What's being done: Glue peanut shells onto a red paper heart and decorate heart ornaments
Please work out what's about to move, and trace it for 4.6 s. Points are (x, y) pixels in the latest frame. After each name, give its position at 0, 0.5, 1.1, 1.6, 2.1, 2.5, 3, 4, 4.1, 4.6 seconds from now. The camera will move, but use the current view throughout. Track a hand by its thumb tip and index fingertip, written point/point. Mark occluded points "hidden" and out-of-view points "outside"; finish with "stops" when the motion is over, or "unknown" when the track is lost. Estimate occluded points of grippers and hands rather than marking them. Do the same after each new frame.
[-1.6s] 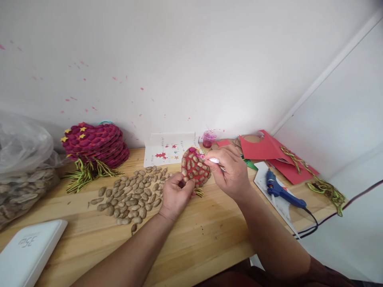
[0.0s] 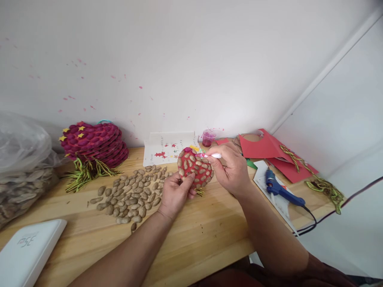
white paintbrush with pink tip: (209, 155) (211, 153) (218, 149) (220, 149) (221, 147) (215, 153) (215, 155) (213, 159) stops
left hand: (198, 173)/(192, 181) (197, 173)/(191, 181) (197, 173)/(190, 180) (197, 174)/(190, 180) (200, 177)/(195, 181) (202, 175)/(200, 176) (200, 173)/(199, 176) (196, 173)/(197, 179) stops
right hand: (210, 156)/(207, 157) (213, 154)/(210, 154) (224, 147)/(221, 145) (226, 145)/(223, 146) (228, 145)/(224, 144) (221, 152)/(217, 150) (222, 158)/(218, 154) (219, 162)/(216, 157) stops

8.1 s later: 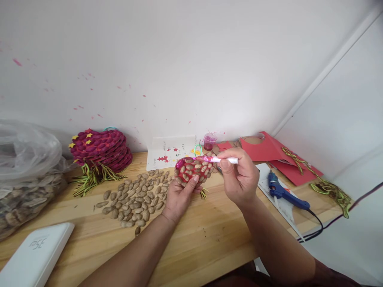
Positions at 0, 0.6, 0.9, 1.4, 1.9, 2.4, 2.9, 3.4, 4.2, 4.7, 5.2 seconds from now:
white paintbrush with pink tip: (215, 159) (210, 163) (209, 164) (212, 162) (211, 162) (210, 161) (210, 160) (211, 161) (210, 161) (213, 159) (215, 157)
left hand: (201, 175)/(201, 175) (202, 177)/(202, 182) (200, 177)/(199, 188) (199, 177)/(199, 185) (200, 177)/(200, 185) (201, 176)/(201, 182) (201, 176)/(201, 181) (201, 176)/(201, 179) (202, 175)/(201, 178) (202, 178)/(199, 189) (201, 177)/(196, 190)
right hand: (222, 161)/(219, 158) (214, 167)/(212, 163) (213, 167)/(210, 164) (218, 164)/(214, 161) (217, 164)/(213, 161) (216, 163)/(212, 160) (217, 162)/(213, 159) (217, 163)/(213, 160) (217, 163)/(213, 160) (218, 160)/(214, 157) (221, 156)/(217, 154)

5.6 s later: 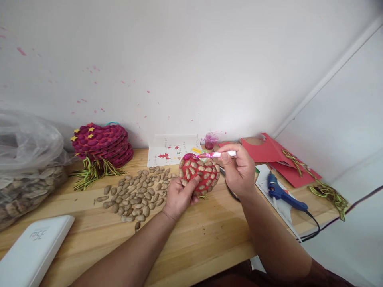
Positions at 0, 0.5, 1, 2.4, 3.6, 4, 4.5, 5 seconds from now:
white paintbrush with pink tip: (217, 155) (217, 154) (215, 154) (212, 158) (214, 157) (215, 156) (216, 156) (223, 148)
right hand: (223, 153)/(219, 152) (223, 153)/(219, 151) (223, 153)/(218, 151) (217, 158)/(214, 157) (219, 156)/(215, 156) (220, 155)/(217, 154) (221, 155)/(218, 153) (233, 144)/(228, 145)

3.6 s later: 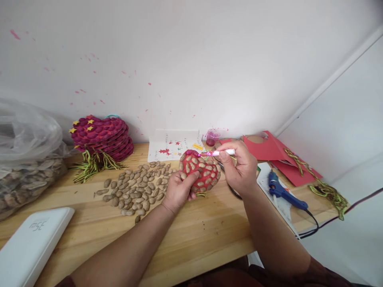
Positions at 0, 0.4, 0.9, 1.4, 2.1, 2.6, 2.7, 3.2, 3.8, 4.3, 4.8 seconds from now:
red paper heart with peanut shells: (200, 170) (200, 170) (200, 170) (197, 166) (192, 161) (193, 161) (193, 162) (194, 162) (196, 161) (199, 164) (202, 164)
white paintbrush with pink tip: (217, 153) (217, 152) (219, 152) (226, 144) (217, 131) (214, 132) (216, 129) (216, 129) (228, 136) (216, 155) (221, 157)
left hand: (201, 171)/(195, 182) (200, 171)/(193, 182) (201, 171)/(195, 182) (201, 169)/(197, 179) (203, 171)/(198, 173) (203, 170)/(197, 173) (203, 170)/(197, 173) (203, 170)/(195, 174) (203, 171)/(196, 175) (207, 174)/(200, 181) (203, 176)/(203, 178)
right hand: (222, 152)/(218, 152) (223, 151)/(220, 150) (224, 151)/(221, 149) (236, 140)/(231, 141) (215, 128)/(216, 133) (212, 128)/(214, 132) (214, 126)/(215, 131) (216, 127)/(216, 129) (237, 127)/(230, 132) (223, 156)/(219, 152) (228, 157)/(224, 153)

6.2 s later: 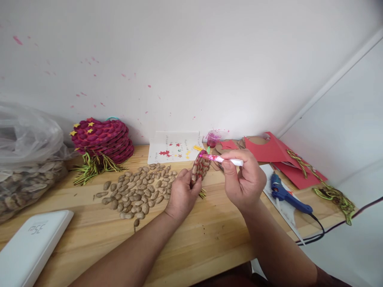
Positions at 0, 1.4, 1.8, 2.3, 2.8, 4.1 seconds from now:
right hand: (224, 162)/(222, 158) (223, 164)/(222, 161) (224, 163)/(223, 159) (227, 159)/(225, 156) (229, 156)/(225, 153) (225, 158)/(221, 155)

